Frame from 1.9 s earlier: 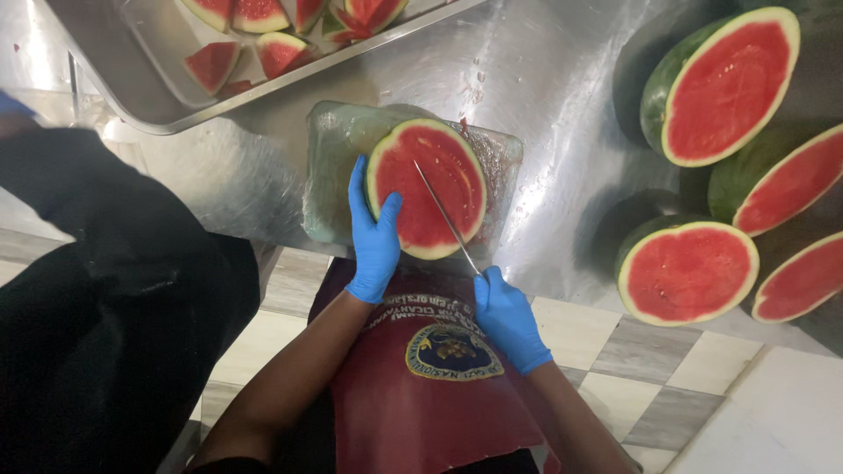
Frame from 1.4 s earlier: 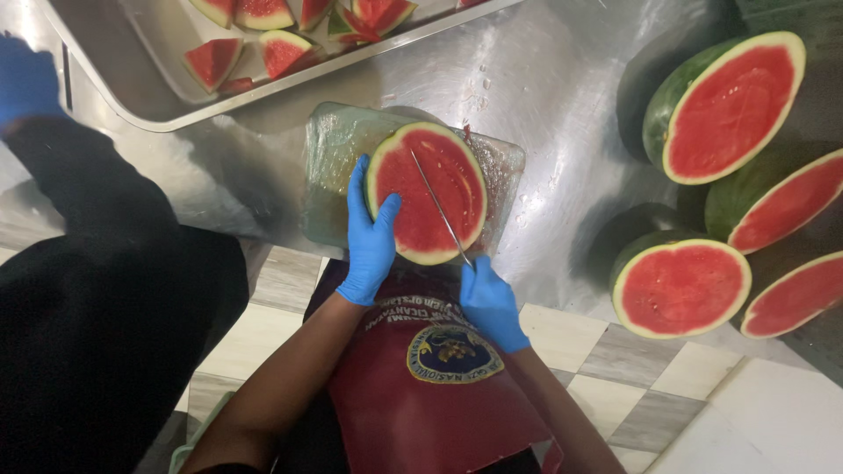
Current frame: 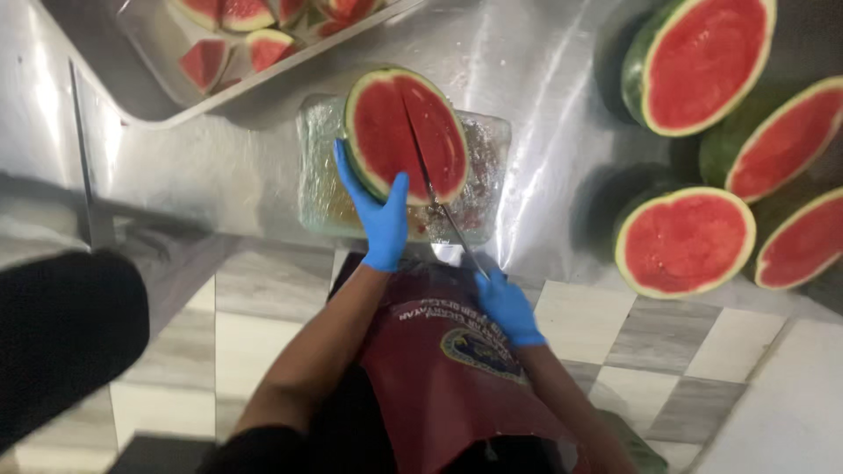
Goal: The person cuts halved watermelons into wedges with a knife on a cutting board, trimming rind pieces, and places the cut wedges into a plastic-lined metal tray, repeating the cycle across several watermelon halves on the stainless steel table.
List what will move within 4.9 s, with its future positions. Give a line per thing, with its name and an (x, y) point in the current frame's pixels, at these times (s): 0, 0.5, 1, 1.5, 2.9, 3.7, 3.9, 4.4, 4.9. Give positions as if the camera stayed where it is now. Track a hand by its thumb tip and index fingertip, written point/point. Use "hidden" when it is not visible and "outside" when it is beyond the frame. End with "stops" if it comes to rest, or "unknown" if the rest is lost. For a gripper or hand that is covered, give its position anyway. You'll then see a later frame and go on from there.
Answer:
kitchen knife: (440, 208) (458, 199) (484, 185) (472, 186) (427, 197) (466, 214) (486, 208) (448, 233) (448, 226)
watermelon half: (406, 138) (400, 128) (402, 146) (405, 145) (401, 155) (450, 90) stops
thick watermelon wedge: hidden hidden hidden hidden hidden (383, 202) (400, 210) (410, 202) (407, 203)
left hand: (404, 178)/(340, 147) (357, 96)/(349, 81) (353, 115)/(352, 95) (347, 121)/(347, 104) (349, 139)/(350, 123) (294, 182)/(332, 184) (365, 222)/(353, 194) (394, 232)/(389, 186) (401, 239)/(395, 191)
right hand: (484, 295)/(486, 289) (543, 282)/(550, 270) (520, 223)/(517, 223) (511, 226)/(515, 220) (446, 221)/(464, 219) (481, 252)/(489, 240) (493, 259)/(501, 254) (482, 283)/(490, 274) (481, 272)/(493, 268)

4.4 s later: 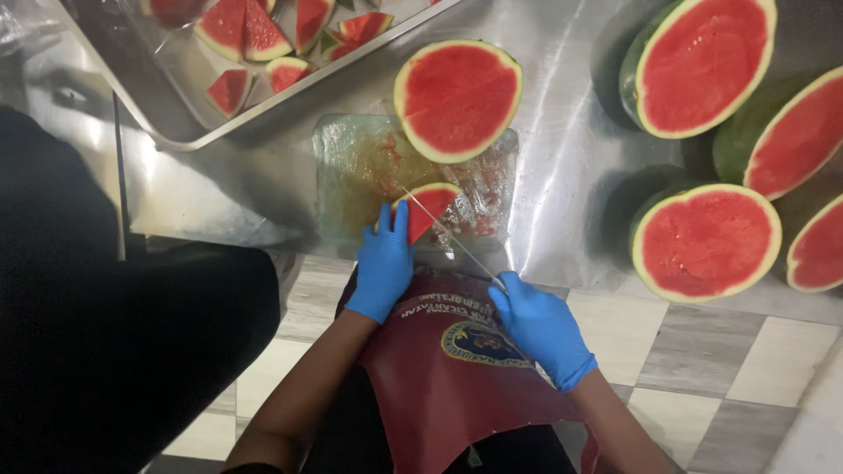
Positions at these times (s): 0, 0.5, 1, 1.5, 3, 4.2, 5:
kitchen knife: (458, 244) (459, 239) (447, 217) (457, 222) (508, 231) (465, 219) (459, 209)
thick watermelon wedge: (419, 213) (415, 215) (383, 217) (403, 216) (365, 217) stops
small watermelon piece: hidden hidden hidden hidden (420, 184) (444, 189) (451, 192)
left hand: (407, 246)/(401, 201) (414, 252)/(407, 206) (401, 231)/(360, 198) (405, 244)/(389, 204) (424, 207)/(408, 160) (444, 215)/(430, 183) (444, 232)/(424, 190)
right hand: (494, 293)/(502, 284) (494, 283)/(506, 279) (465, 244)/(470, 230) (494, 274)/(503, 268) (520, 272)/(526, 254) (485, 267)/(493, 260) (469, 244)/(482, 241)

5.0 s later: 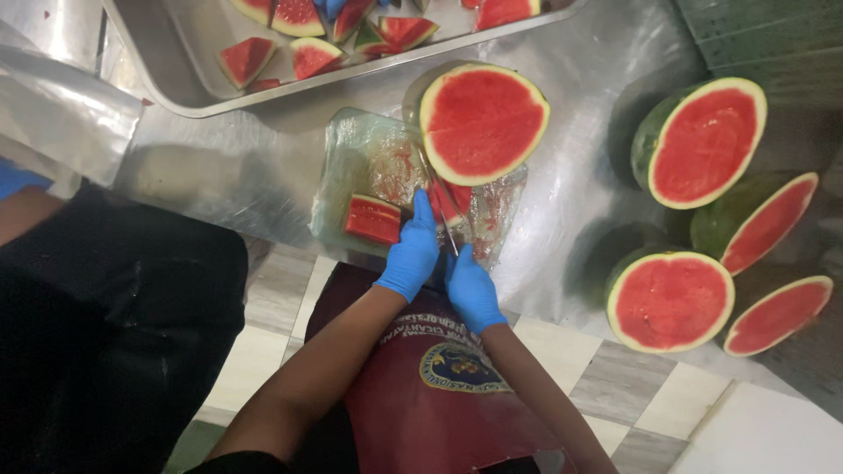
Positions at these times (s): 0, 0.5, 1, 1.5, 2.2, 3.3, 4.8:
kitchen knife: (445, 221) (458, 231) (535, 265) (552, 251) (526, 264) (471, 230) (451, 246)
triangular watermelon piece: (461, 198) (461, 198) (461, 198) (461, 198) hidden (437, 216) (472, 223)
small watermelon piece: (440, 203) (432, 202) (447, 205) (462, 211) hidden hidden hidden
left hand: (425, 242)/(413, 197) (424, 234)/(414, 185) (469, 226)/(437, 169) (477, 228)/(459, 185) (448, 206)/(462, 192) (419, 202)/(421, 166) (442, 229)/(442, 190)
right hand: (450, 259)/(462, 257) (473, 276)/(481, 273) (516, 308)/(509, 312) (536, 291)/(530, 298) (506, 303)/(501, 305) (463, 273)/(473, 262) (452, 299)/(461, 286)

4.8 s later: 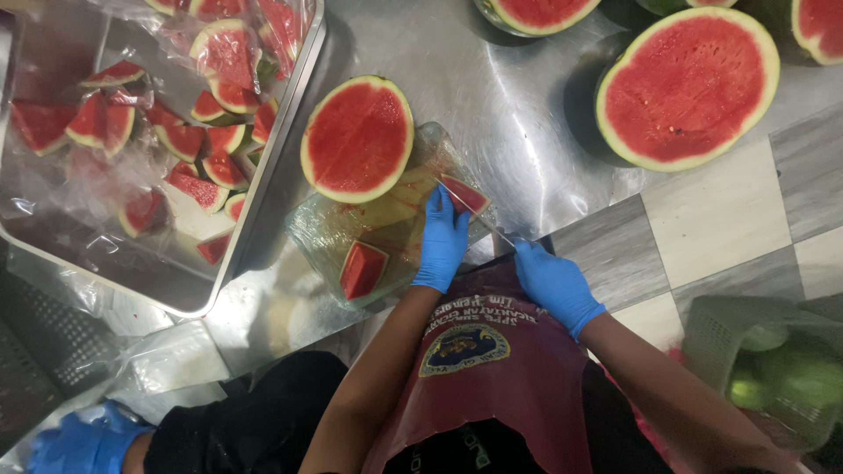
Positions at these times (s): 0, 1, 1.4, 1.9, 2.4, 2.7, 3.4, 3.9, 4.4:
kitchen knife: (483, 220) (485, 203) (515, 168) (491, 164) (488, 148) (489, 147) (469, 129) (514, 139) (536, 158)
triangular watermelon piece: (462, 196) (465, 191) (467, 187) (463, 199) (450, 200) (433, 199) (415, 192) (229, 166) (297, 67)
triangular watermelon slice: hidden hidden hidden hidden (474, 190) (495, 190) (462, 180) hidden hidden
left hand: (468, 212)/(440, 184) (473, 217)/(445, 185) (480, 203)/(450, 178) (481, 215)/(459, 182) (460, 210)/(451, 181) (437, 206)/(450, 191) (448, 197)/(432, 163) (241, 141)/(238, 142) (301, 72)/(283, 58)
right hand: (521, 260)/(521, 243) (516, 238)/(524, 233) (503, 209)/(520, 200) (478, 207)/(484, 180) (476, 200)/(486, 176) (493, 196)/(484, 180) (470, 185)/(473, 168) (514, 179)/(513, 174) (530, 201)/(527, 198)

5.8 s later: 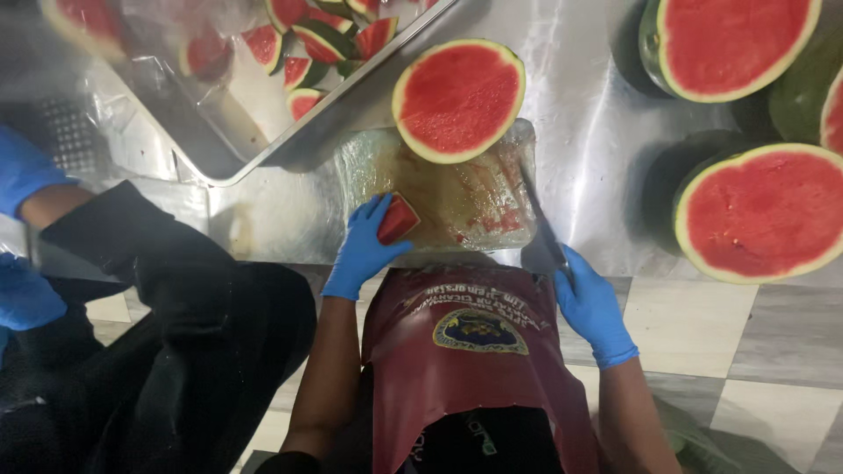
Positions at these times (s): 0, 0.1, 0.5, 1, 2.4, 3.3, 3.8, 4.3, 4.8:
kitchen knife: (543, 224) (527, 227) (472, 235) (471, 235) (472, 227) (472, 223) (467, 221) (463, 238) (468, 232)
thick watermelon wedge: (395, 219) (397, 218) (446, 217) (448, 217) (455, 224) stops
left hand: (404, 243)/(389, 195) (408, 233)/(395, 191) (455, 234)/(427, 200) (453, 237)/(429, 204) (462, 245)/(434, 216) (470, 249)/(441, 218) (468, 244)/(439, 214) (466, 244)/(436, 214) (472, 245)/(442, 216)
right hand: (557, 273)/(560, 241) (552, 276)/(554, 245) (511, 284)/(516, 268) (512, 279)/(519, 268) (515, 273)/(522, 262) (505, 256)/(512, 245) (508, 262)/(521, 255) (505, 275)/(520, 270) (506, 267)/(520, 263)

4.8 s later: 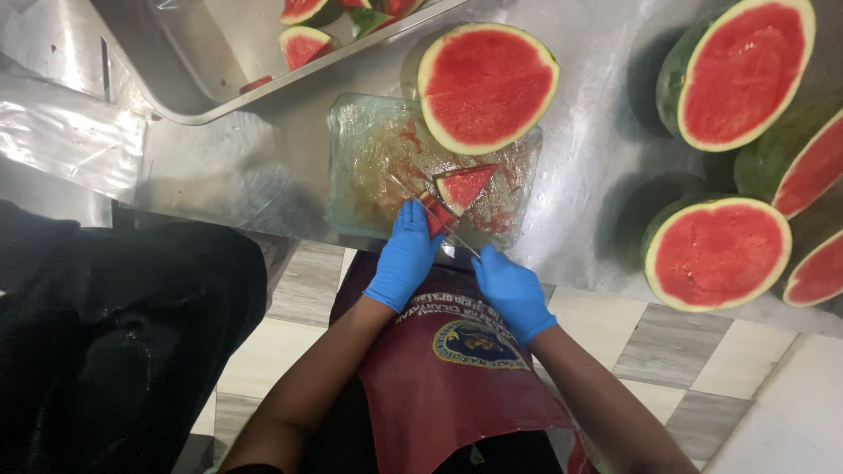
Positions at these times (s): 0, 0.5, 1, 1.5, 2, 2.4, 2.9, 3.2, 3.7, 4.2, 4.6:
kitchen knife: (441, 224) (443, 202) (439, 234) (441, 234) (441, 233) (436, 218) (447, 206) (448, 215) (445, 224) (444, 229) (450, 232)
left hand: (441, 236)/(414, 202) (439, 242)/(407, 203) (435, 237)/(408, 207) (439, 237)/(411, 208) (443, 239)/(412, 209) (444, 241)/(415, 211) (439, 243)/(416, 207) (428, 250)/(423, 218) (436, 242)/(433, 222) stops
right hand: (475, 264)/(488, 262) (472, 242)/(483, 235) (478, 272)/(493, 270) (481, 272)/(495, 270) (480, 271)/(495, 269) (468, 254)/(475, 245) (478, 254)/(492, 249) (482, 270)/(496, 264) (478, 272)/(493, 270) (474, 271)/(489, 269) (482, 275)/(497, 273)

